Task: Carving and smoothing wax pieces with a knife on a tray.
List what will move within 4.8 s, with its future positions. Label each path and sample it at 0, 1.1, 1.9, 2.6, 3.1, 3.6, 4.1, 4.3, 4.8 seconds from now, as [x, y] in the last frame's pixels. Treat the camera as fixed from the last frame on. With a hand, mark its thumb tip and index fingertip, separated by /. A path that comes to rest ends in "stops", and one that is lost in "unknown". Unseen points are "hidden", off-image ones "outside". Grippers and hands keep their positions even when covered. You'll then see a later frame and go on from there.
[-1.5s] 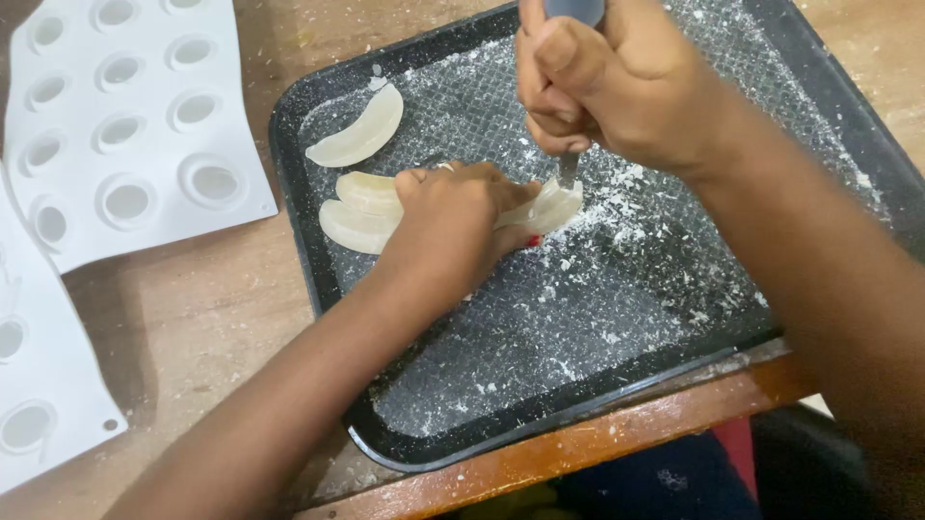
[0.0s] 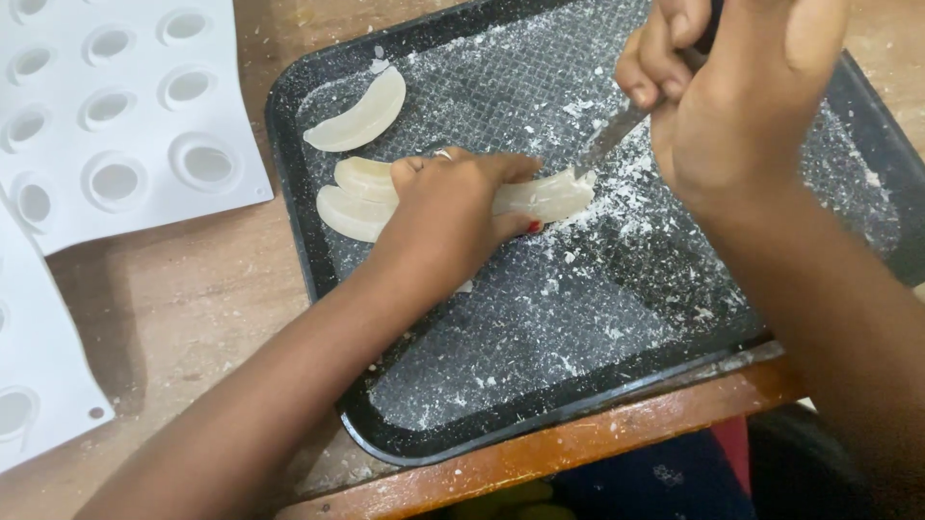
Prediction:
blue-handled knife: [672, 75] [615, 68] [640, 45] [658, 83] [644, 85] [680, 73] [671, 11] [656, 27] [694, 22]
small white wax chunk: hidden hidden hidden hidden hidden hidden [544, 142] [563, 135] [618, 117]
right hand: outside/[697, 58] outside/[622, 49] outside/[671, 48] outside/[675, 70] [640, 117]/[602, 99] outside/[751, 36] outside/[691, 20] outside/[674, 23] outside

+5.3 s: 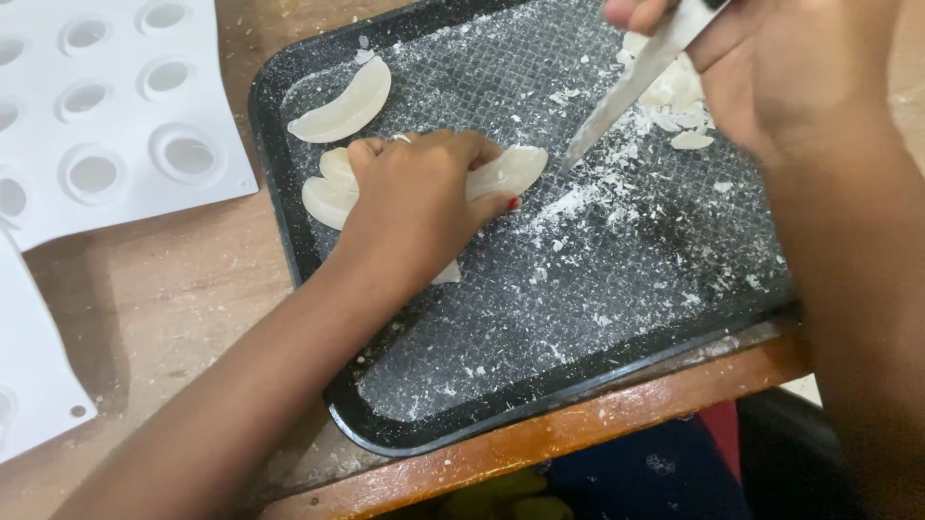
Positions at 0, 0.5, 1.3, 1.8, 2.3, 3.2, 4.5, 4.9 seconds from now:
blue-handled knife: [689, 20] [688, 13] [672, 32] [656, 43] [629, 59] [573, 55] hidden hidden
translucent banana-shaped wax piece: [496, 176] [503, 178] [508, 176] [511, 180] [522, 182] [531, 189] [495, 184] [496, 186]
left hand: [513, 209]/[492, 164] [508, 211]/[502, 158] [515, 208]/[511, 156] [516, 209]/[513, 158] [523, 211]/[519, 161] [523, 11]/outside [500, 214]/[498, 156] [497, 214]/[497, 161]
right hand: outside outside [695, 189]/[669, 197] [787, 53]/[746, 77] [674, 7]/[633, 49] outside/[531, 50] unknown

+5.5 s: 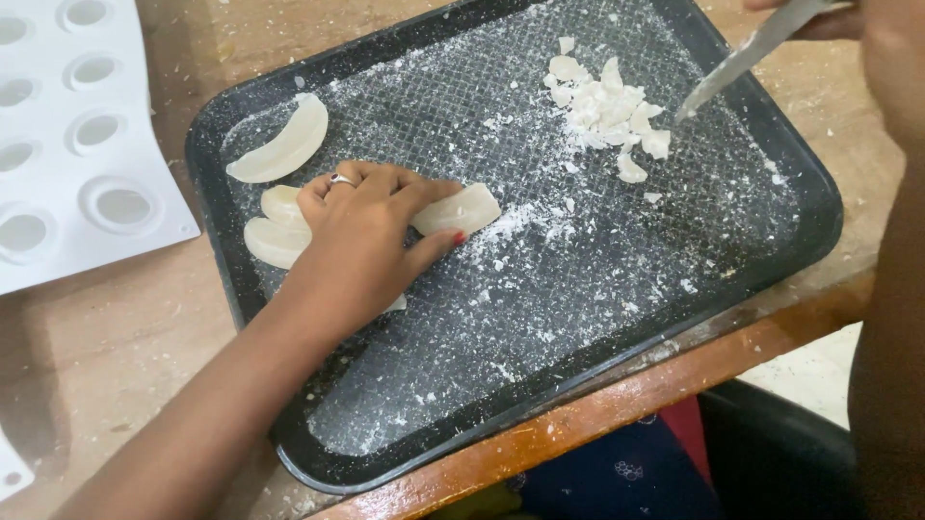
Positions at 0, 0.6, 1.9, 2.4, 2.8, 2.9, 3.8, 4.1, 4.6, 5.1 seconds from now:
blue-handled knife: [788, 22] [783, 37] hidden hidden hidden [654, 41] [581, 95] stops
left hand: [455, 245]/[455, 193] [459, 245]/[455, 191] [464, 244]/[462, 194] [467, 244]/[462, 193] [469, 244]/[464, 195] [471, 249]/[466, 198] [470, 248]/[464, 201] [472, 249]/[466, 203] stops
right hand: outside outside/[743, 26] unknown

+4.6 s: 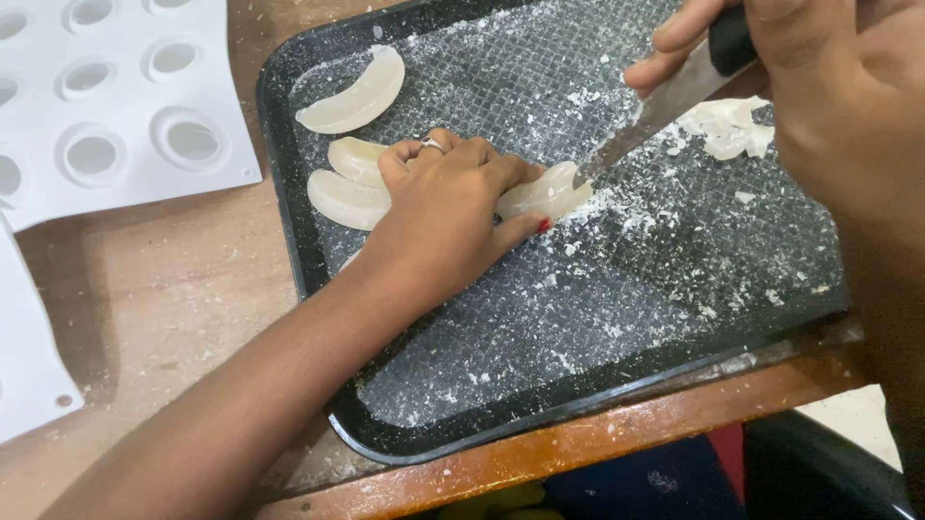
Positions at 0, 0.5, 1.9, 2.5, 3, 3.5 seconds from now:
blue-handled knife: [711, 61] [708, 63] [668, 89] [671, 83] [663, 101] [732, 79]
translucent banana-shaped wax piece: [541, 196] [538, 197] [535, 214] [535, 214] [535, 214] [532, 179]
left hand: [541, 228]/[536, 176] [539, 227]/[534, 183] [621, 182]/[597, 140] [614, 164]/[600, 150] [600, 190]/[582, 170] [551, 223]/[542, 138]
right hand: [804, 3]/[703, 58] [796, 11]/[697, 64] [657, 71]/[665, 64] [670, 57]/[679, 71] [654, 80]/[666, 67] outside/[698, 68]

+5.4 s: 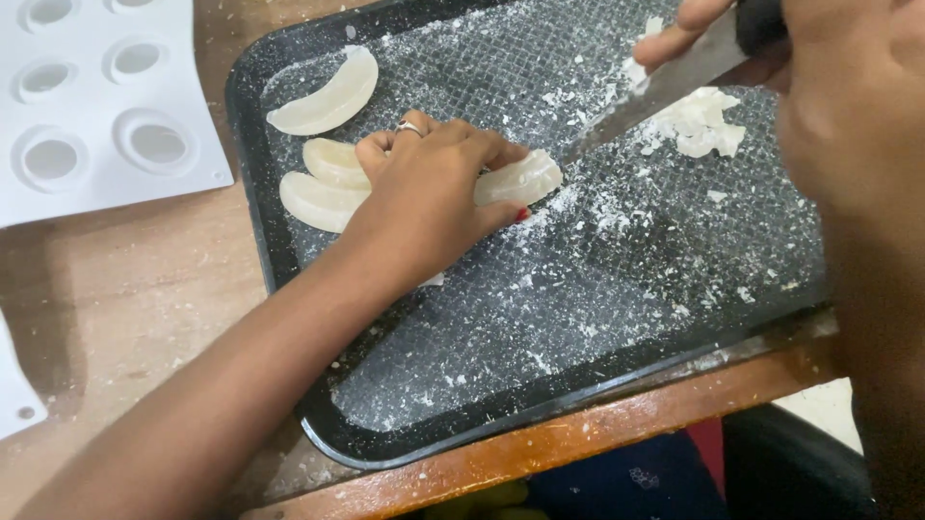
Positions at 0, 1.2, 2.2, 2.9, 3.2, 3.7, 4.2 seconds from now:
blue-handled knife: [734, 39] [636, 91] [683, 77] [633, 85] [634, 93] [683, 38] [681, 142]
left hand: [520, 214]/[524, 153] [527, 222]/[522, 170] [539, 228]/[522, 170] [536, 226]/[522, 172] [535, 224]/[518, 170] [529, 219]/[516, 172] [523, 224]/[506, 180]
right hand: outside/[834, 44] [629, 37]/[607, 71] [781, 38]/[684, 76] [599, 59]/[601, 90] [614, 53]/[601, 77] outside/[667, 0] [696, 127]/[705, 105]

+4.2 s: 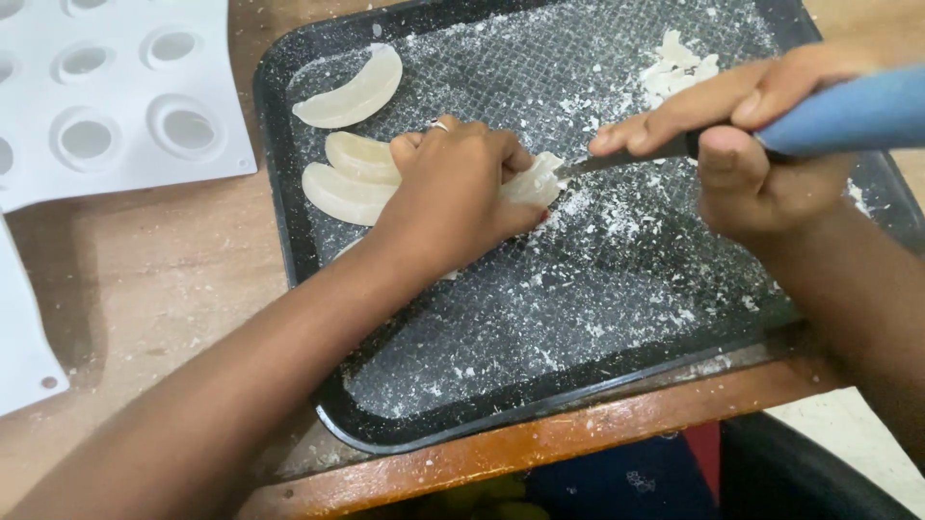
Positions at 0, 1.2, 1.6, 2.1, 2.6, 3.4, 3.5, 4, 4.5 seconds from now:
blue-handled knife: [701, 143] [743, 94] [725, 107] [651, 75] [618, 60] [702, 42] [702, 33] outside hidden
translucent banana-shaped wax piece: [526, 186] [529, 191] [528, 188] [522, 188] [521, 186] [511, 199] [515, 199] [528, 193] [542, 184]
thin white wax chip: hidden hidden hidden hidden hidden [557, 166] [592, 140] hidden hidden
left hand: [539, 218]/[524, 175] [536, 231]/[526, 173] [536, 227]/[521, 175] [530, 226]/[518, 171] [526, 226]/[514, 171] [526, 236]/[523, 176] [526, 235]/[525, 173] [539, 226]/[534, 171] [552, 216]/[535, 163]
right hand: [717, 129]/[726, 109] [809, 52]/[726, 70] [788, 83]/[765, 49] [667, 21]/[641, 59] [594, 5]/[607, 6] outside/[689, 26] outside outside unknown

